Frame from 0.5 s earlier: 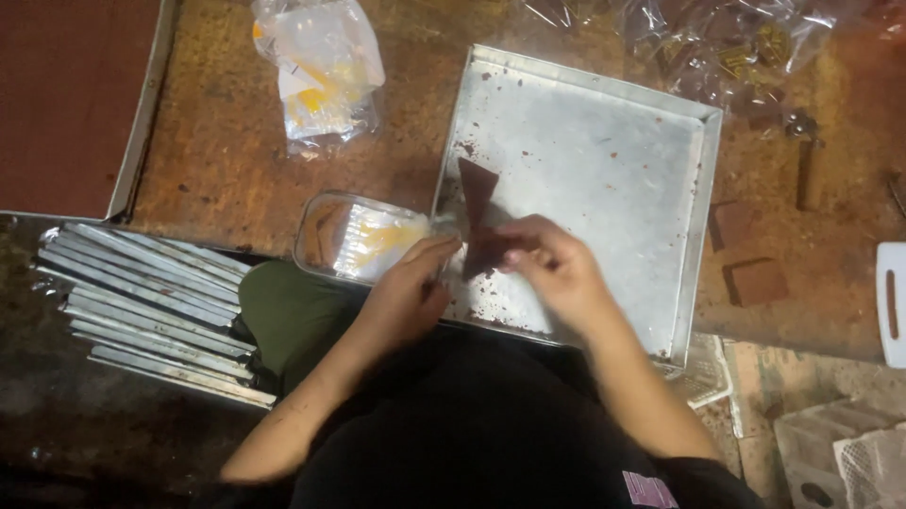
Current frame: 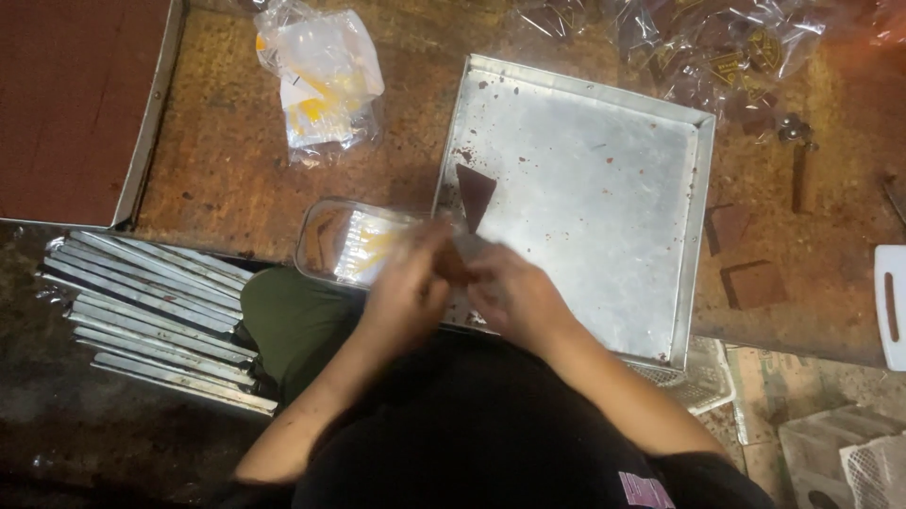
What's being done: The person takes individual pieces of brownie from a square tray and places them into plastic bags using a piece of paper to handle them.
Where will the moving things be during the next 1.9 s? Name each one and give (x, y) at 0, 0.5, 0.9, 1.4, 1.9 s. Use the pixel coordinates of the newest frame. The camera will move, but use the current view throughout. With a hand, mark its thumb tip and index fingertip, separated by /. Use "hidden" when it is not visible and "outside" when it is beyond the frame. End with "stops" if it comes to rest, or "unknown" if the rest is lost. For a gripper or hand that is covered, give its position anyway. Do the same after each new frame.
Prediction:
triangular brownie piece: (474, 192) (474, 192) (457, 194) (473, 231) hidden
small clear plastic bag: hidden (396, 249) (404, 257) (456, 232) hidden
left hand: (441, 275)/(453, 222) (427, 283)/(418, 273) (396, 249)/(401, 239) (472, 313)/(501, 282) (385, 317)/(381, 310)
right hand: (462, 290)/(464, 267) (500, 190)/(492, 151) (442, 223)/(461, 176) (462, 260)/(479, 221) (677, 220)/(743, 175)

